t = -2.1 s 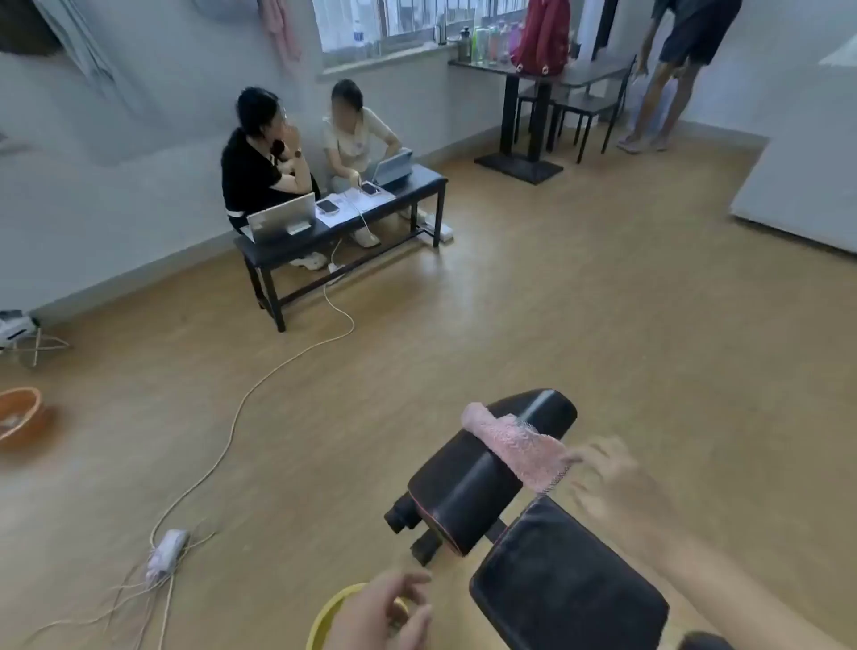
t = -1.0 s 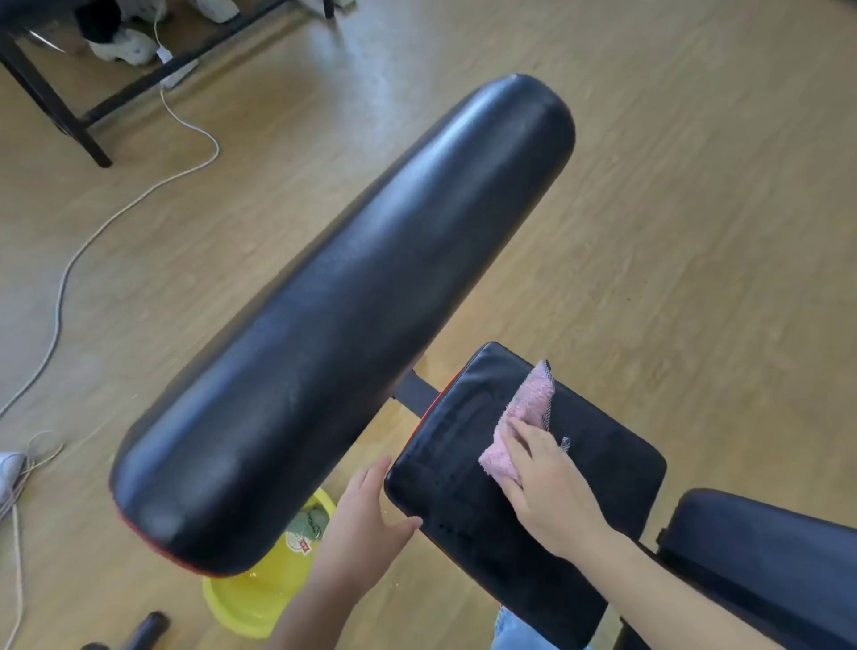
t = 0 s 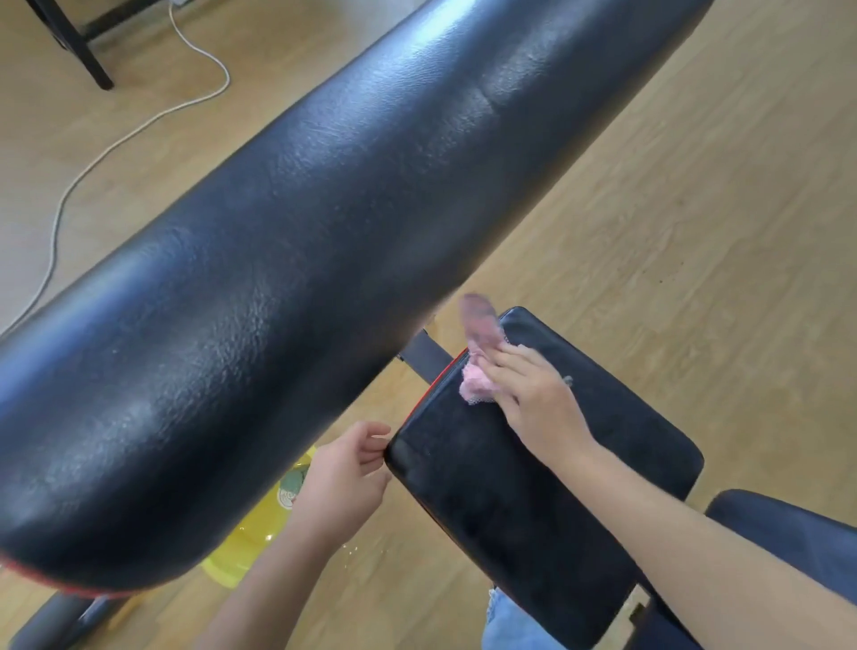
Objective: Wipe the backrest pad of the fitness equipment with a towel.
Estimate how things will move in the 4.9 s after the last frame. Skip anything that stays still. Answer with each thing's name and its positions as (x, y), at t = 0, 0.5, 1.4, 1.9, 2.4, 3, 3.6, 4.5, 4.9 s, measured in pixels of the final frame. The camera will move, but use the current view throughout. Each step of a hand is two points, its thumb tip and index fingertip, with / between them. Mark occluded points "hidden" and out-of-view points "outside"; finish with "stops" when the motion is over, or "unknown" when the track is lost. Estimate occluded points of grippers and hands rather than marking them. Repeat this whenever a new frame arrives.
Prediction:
pink towel: (482, 348) (471, 355) (481, 546) (672, 408) (667, 486) (371, 467) (490, 308) (667, 556) (621, 616)
left hand: (378, 472)/(388, 434) (392, 479)/(401, 444) (404, 478)/(396, 449) (404, 478)/(399, 454) (407, 480)/(399, 454) (355, 468)/(381, 436) (407, 461)/(407, 446) (403, 455)/(402, 442) (402, 461)/(405, 455)
right hand: (500, 383)/(482, 369) (456, 385)/(456, 392) (497, 530)/(502, 551) (640, 433)/(628, 431) (634, 559)/(619, 549) (429, 499)/(420, 507) (507, 297)/(507, 310) (676, 577)/(660, 549) (503, 568)/(515, 550)

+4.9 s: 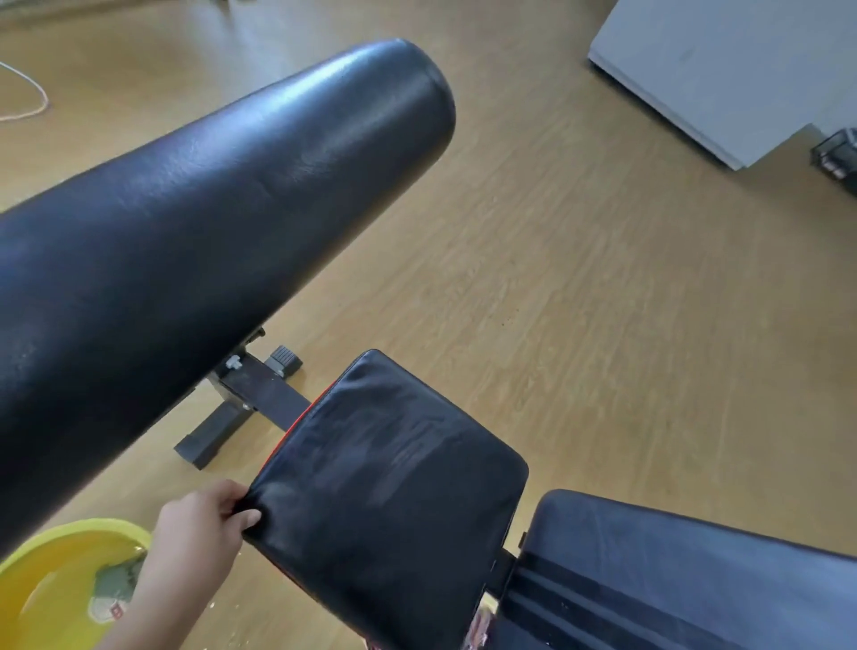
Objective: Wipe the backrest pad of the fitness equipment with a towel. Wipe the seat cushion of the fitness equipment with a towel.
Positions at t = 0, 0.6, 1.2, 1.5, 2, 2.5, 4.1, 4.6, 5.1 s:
pink towel: (478, 630) (252, 600) outside outside outside hidden outside outside outside
left hand: (252, 518)/(254, 511) (211, 582)/(213, 542) unknown
right hand: (370, 616)/(383, 593) (271, 594)/(266, 596) outside outside outside unknown

